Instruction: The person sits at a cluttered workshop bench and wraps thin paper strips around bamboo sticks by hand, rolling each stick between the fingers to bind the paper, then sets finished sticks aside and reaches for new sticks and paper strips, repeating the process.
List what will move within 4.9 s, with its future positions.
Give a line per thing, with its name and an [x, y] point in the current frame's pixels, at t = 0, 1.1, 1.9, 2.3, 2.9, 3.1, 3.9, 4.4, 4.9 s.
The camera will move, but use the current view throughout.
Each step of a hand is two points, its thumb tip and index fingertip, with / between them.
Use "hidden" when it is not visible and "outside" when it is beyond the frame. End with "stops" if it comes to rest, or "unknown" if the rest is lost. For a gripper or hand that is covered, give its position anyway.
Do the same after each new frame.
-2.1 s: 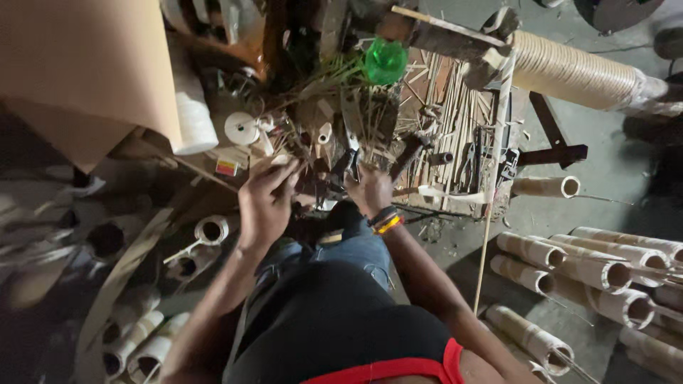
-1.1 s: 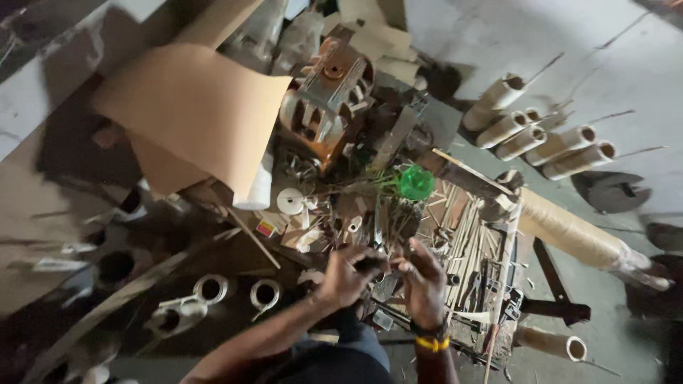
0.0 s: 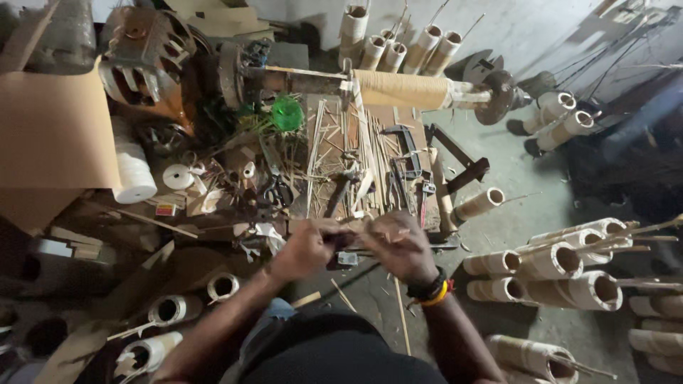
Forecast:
long thin bamboo stick: [388, 219] [388, 219] [388, 219] [396, 248] [389, 236] [386, 235] [382, 231] [379, 229] [377, 228]
short flat tan strip: [344, 227] [319, 284] [341, 265] [342, 249] [345, 252] [347, 250] [350, 247] [365, 219] [372, 209]
left hand: [342, 238]/[350, 233] [362, 267]/[366, 261] [370, 241]/[371, 237] [378, 228]/[380, 229] [379, 224]/[381, 223] [375, 223]/[377, 222] [372, 225]/[372, 226] [364, 216]/[364, 221] [367, 189]/[371, 195]
right hand: [369, 242]/[368, 236] [398, 248]/[397, 238] [380, 219]/[381, 212] [386, 208]/[386, 204] [380, 205]/[380, 205] [379, 204]/[378, 205] [377, 202]/[374, 205] stops

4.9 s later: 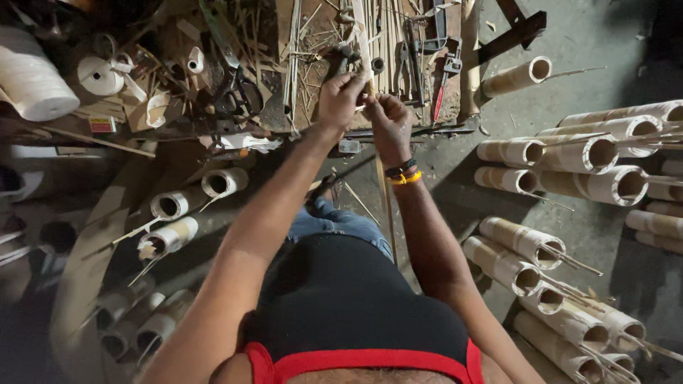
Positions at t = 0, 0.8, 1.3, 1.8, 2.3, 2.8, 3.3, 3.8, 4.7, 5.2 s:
long thin bamboo stick: [376, 128] [380, 126] [381, 125] [381, 120] [388, 115] [387, 126] stops
white paper strip: [363, 75] [362, 85] [362, 85] [385, 79] [406, 102] [265, 176] [349, 104] [349, 104] [382, 94] [400, 98]
short flat tan strip: [368, 107] [346, 160] [340, 163] [339, 163] [345, 162] [346, 164] [346, 167] [370, 124] [386, 152] [384, 154]
left hand: [363, 76]/[368, 85] [369, 134]/[373, 122] [377, 129]/[380, 124] [381, 124]/[379, 120] [387, 124]/[386, 122] [384, 122]/[381, 118] [383, 124]/[385, 128] [377, 123]/[372, 124] [380, 90]/[384, 99] [383, 98]/[387, 89]
right hand: [371, 99]/[367, 102] [377, 100]/[374, 102] [395, 83]/[385, 81] [390, 85]/[393, 82] [419, 133]/[427, 134] [201, 273]/[194, 265] [377, 87]/[381, 85] [384, 103]/[378, 105] [392, 101]/[385, 107] [399, 86]/[405, 83]

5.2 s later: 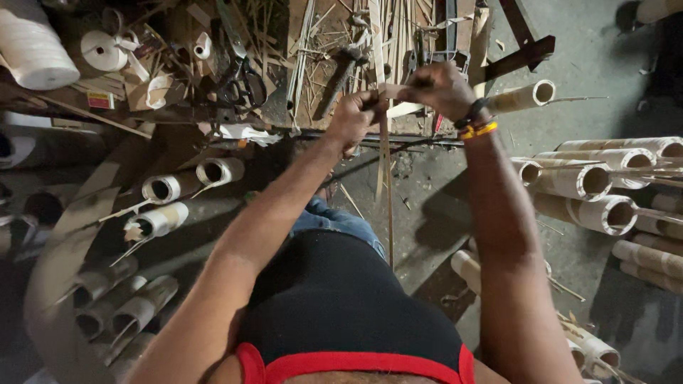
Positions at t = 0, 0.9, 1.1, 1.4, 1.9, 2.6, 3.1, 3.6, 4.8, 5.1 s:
long thin bamboo stick: [384, 128] [389, 125] [388, 124] [388, 128] [389, 135] [386, 133] [387, 125] [387, 130] [384, 147] [386, 138]
white paper strip: [401, 107] [403, 110] [377, 145] [348, 152] [311, 180] [372, 108] [404, 115] [406, 129] [285, 197] [299, 164]
short flat tan strip: [381, 160] [385, 163] [378, 195] [382, 155] [383, 161] [385, 168] [380, 163] [388, 162] [381, 177] [384, 169]
left hand: [385, 105]/[390, 96] [380, 98]/[386, 93] [375, 85]/[385, 86] [384, 94]/[382, 94] [378, 107]/[381, 95] [362, 117]/[362, 113] [423, 125]/[433, 129] [380, 108]/[388, 106] [378, 117]/[377, 110] [376, 124]/[378, 117]
right hand: [402, 94]/[408, 92] [421, 125]/[435, 129] [375, 160]/[387, 172] [317, 207]/[324, 208] [376, 156]/[389, 138] [384, 133]/[378, 138] [410, 118]/[417, 118] [401, 114]/[414, 119] [268, 308]/[260, 297] [387, 135]/[394, 124]

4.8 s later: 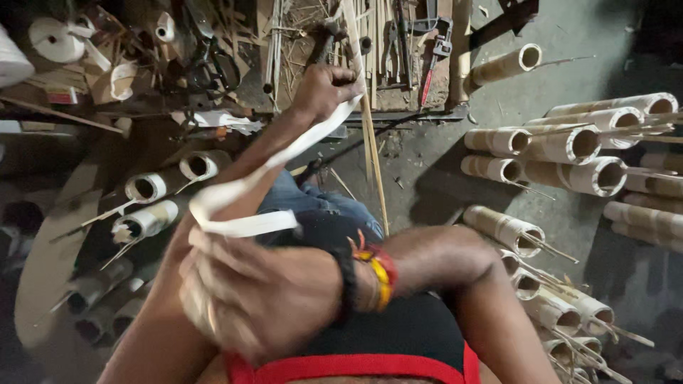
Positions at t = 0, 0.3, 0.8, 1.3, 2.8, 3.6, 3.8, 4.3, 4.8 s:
white paper strip: [256, 176] [281, 148] [310, 141] [387, 114] [330, 168] [381, 155] [382, 121] [381, 129] [384, 146]
short flat tan strip: [368, 155] [369, 144] [373, 151] [375, 149] [375, 164] [380, 159] [380, 163] stops
left hand: [359, 91]/[358, 83] [357, 98]/[359, 91] [369, 121]/[373, 116] [412, 120]/[421, 136] [368, 108]/[363, 102] [399, 129]/[408, 136] [370, 120]/[376, 118] [373, 128]/[372, 128] [365, 135]/[369, 128]
right hand: [251, 297]/[242, 286] [368, 107]/[375, 95] [372, 115]/[368, 122] [376, 92]/[374, 91] [279, 262]/[281, 254] [383, 115]/[386, 121] [382, 125]/[398, 129] [381, 135]/[384, 131] [372, 157]/[383, 162]

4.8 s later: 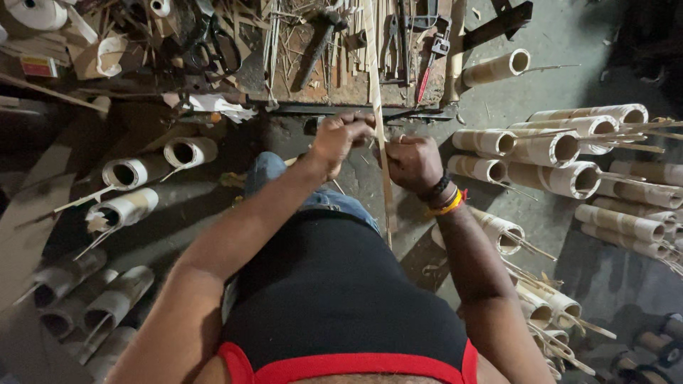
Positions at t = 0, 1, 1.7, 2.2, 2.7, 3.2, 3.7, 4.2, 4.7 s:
long thin bamboo stick: [380, 126] [375, 129] [368, 134] [366, 130] [361, 132] [361, 137] [359, 158] [363, 147] [358, 148]
white paper strip: [390, 141] [347, 147] [410, 166] [397, 150] [356, 142] [350, 151] [346, 159] [347, 164] [395, 171]
short flat tan strip: [384, 162] [379, 170] hidden hidden [365, 175] [365, 179] [361, 197] [364, 180] hidden
left hand: [369, 130]/[372, 122] [337, 165]/[339, 165] [445, 223]/[444, 218] [363, 116]/[359, 111] [359, 119]/[360, 117] [360, 133]/[354, 140] [357, 138]/[349, 144] [350, 182]/[335, 188] [430, 222]/[416, 220]
right hand: [377, 152]/[387, 157] [379, 132]/[372, 138] [383, 133]/[360, 132] [379, 132]/[359, 143] [356, 146]/[345, 153] [367, 170]/[357, 175] [361, 171]/[358, 171] [365, 159]/[361, 150] [369, 143]/[348, 151]

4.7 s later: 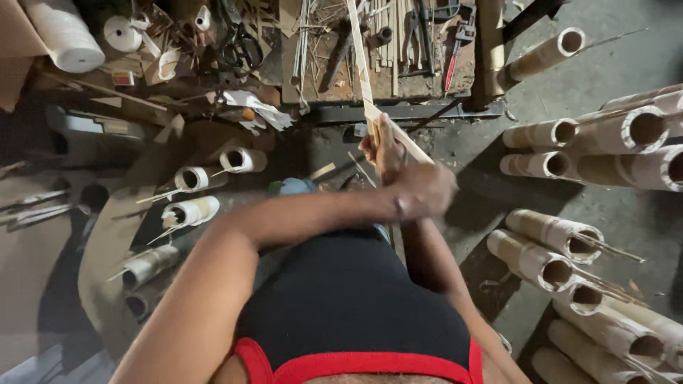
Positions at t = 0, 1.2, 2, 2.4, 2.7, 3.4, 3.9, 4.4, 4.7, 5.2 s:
long thin bamboo stick: [374, 128] [373, 143] [375, 142] [376, 142] [376, 143] [378, 142] [381, 141] [380, 152] [383, 156] [386, 159]
white paper strip: [408, 143] [357, 140] [384, 169] [402, 173] [403, 179] [418, 180] [406, 187] [352, 165] [339, 169] [375, 141]
left hand: [449, 195]/[435, 195] [360, 154]/[348, 154] [373, 155]/[363, 154] [374, 139]/[375, 137] [370, 130]/[375, 136] [374, 134]/[376, 138] [378, 133]/[379, 141] [376, 153]/[376, 148] [376, 157]/[379, 150] [381, 157]/[385, 160]
right hand: [383, 120]/[365, 133] [374, 159]/[373, 146] [377, 146]/[373, 139] [401, 150]/[380, 145] [401, 154]/[385, 150] [419, 150]/[403, 147] [396, 173]/[396, 161] [324, 213]/[311, 185] [307, 236]/[295, 201] [388, 171]/[382, 175]

